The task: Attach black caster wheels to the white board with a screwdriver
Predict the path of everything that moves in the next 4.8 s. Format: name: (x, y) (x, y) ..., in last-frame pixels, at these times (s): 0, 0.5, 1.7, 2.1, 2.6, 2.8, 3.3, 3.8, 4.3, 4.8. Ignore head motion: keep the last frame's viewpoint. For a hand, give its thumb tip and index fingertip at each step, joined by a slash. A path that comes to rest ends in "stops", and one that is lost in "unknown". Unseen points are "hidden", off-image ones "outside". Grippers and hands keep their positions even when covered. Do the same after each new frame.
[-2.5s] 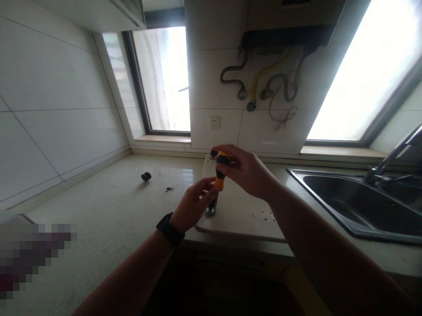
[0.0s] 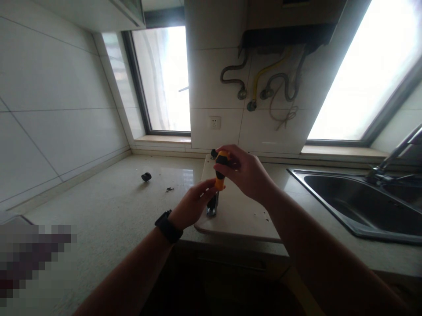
left hand: (217, 188)/(223, 184) (212, 214)/(216, 195) (212, 217)/(215, 197) (213, 216)/(215, 195) (211, 210)/(217, 196) (211, 211)/(218, 191) (221, 202)/(222, 200) stops
right hand: (213, 168)/(217, 154) (216, 175)/(213, 157) (208, 176)/(210, 156) (204, 173)/(212, 157) (213, 176)/(213, 157) (211, 174)/(231, 159) (221, 172)/(210, 153) (218, 167)/(219, 155) (208, 170)/(214, 158) (213, 172)/(213, 159)

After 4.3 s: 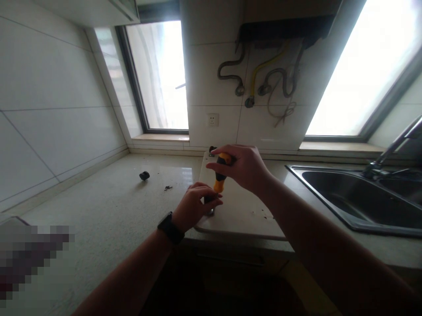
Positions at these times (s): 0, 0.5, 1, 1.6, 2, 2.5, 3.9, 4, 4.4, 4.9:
orange and black screwdriver: (220, 177) (218, 177) (218, 176) (219, 178) (215, 177) (216, 177) (230, 179) (232, 181) (235, 184) (242, 184)
left hand: (221, 202)/(221, 198) (220, 199)/(222, 197) (218, 197)/(217, 196) (219, 198)/(217, 198) (218, 198)/(218, 198) (218, 197)/(219, 197) (209, 202)/(215, 202) (211, 203)/(217, 202) (221, 205)/(220, 199) (222, 206)/(219, 198)
right hand: (205, 167)/(211, 155) (210, 169)/(210, 156) (218, 168)/(210, 152) (219, 166)/(209, 152) (205, 171)/(207, 153) (214, 170)/(208, 155) (222, 168)/(226, 158) (225, 169)/(227, 156) (233, 184)/(229, 166) (232, 177)/(241, 160)

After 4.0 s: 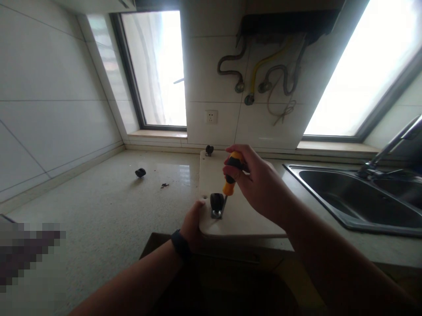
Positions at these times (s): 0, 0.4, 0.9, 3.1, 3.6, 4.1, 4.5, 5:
orange and black screwdriver: (230, 179) (234, 183) (240, 182) (233, 179) (234, 182) (243, 177) (254, 189) (239, 185)
left hand: (208, 201)/(214, 201) (218, 204)/(217, 197) (219, 205)/(216, 197) (214, 203)/(215, 200) unknown
right hand: (223, 167)/(225, 153) (232, 182)/(228, 164) (230, 175)/(240, 158) (223, 165)/(224, 158) (229, 179)/(230, 162) (238, 168)/(246, 149) (257, 181)/(267, 170) (239, 174)/(246, 165)

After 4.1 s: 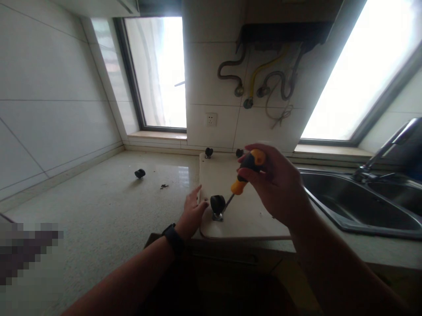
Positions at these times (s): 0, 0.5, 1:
orange and black screwdriver: (243, 177) (253, 190) (239, 185)
right hand: (238, 169)/(246, 151) (257, 181)/(266, 171) (239, 175)/(246, 167)

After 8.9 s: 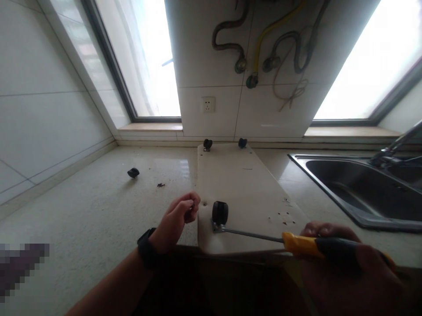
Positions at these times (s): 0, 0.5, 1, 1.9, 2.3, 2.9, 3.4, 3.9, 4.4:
orange and black screwdriver: (316, 248) (316, 257) (314, 259) (301, 236) (294, 228) (282, 228) (246, 204) (214, 194) (220, 190)
left hand: (195, 203)/(193, 209) (208, 216)/(204, 231) (209, 216)/(207, 233) (208, 214)/(212, 223) (203, 210)/(207, 215) (203, 213)/(208, 214) (206, 217)/(210, 219) (221, 213)/(215, 205) (231, 208)/(219, 200)
right hand: (355, 242)/(329, 238) (379, 266)/(329, 248) (368, 269)/(329, 251) (336, 235)/(329, 223) (311, 222)/(307, 212) (290, 220)/(289, 210) (230, 207)/(241, 180) (211, 186)/(192, 176) (197, 186)/(224, 166)

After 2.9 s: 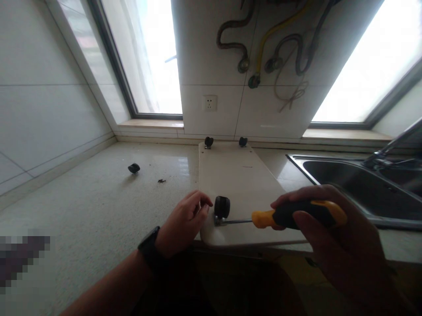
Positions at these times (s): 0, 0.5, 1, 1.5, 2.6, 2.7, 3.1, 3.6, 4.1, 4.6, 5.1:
orange and black screwdriver: (285, 217) (254, 194) (220, 186) (226, 183) (227, 184) (226, 183) (218, 184) (219, 187) (219, 188) (224, 186) (225, 183)
left hand: (206, 207)/(211, 208) (210, 210)/(213, 212) (225, 206)/(219, 198) (236, 200)/(224, 193) (233, 213)/(221, 200) (230, 211)/(220, 206) (226, 212)/(226, 211) (227, 210)/(226, 208) (226, 209)/(225, 209) (227, 212)/(231, 205) (227, 209)/(226, 205)
right hand: (293, 210)/(291, 201) (238, 196)/(248, 172) (221, 176)/(203, 166) (206, 176)/(231, 159) (204, 179)/(222, 157) (202, 175)/(224, 159) (214, 191)/(215, 155) (215, 196)/(208, 161) (222, 194)/(200, 157) (223, 176)/(207, 151) (207, 165)/(227, 159)

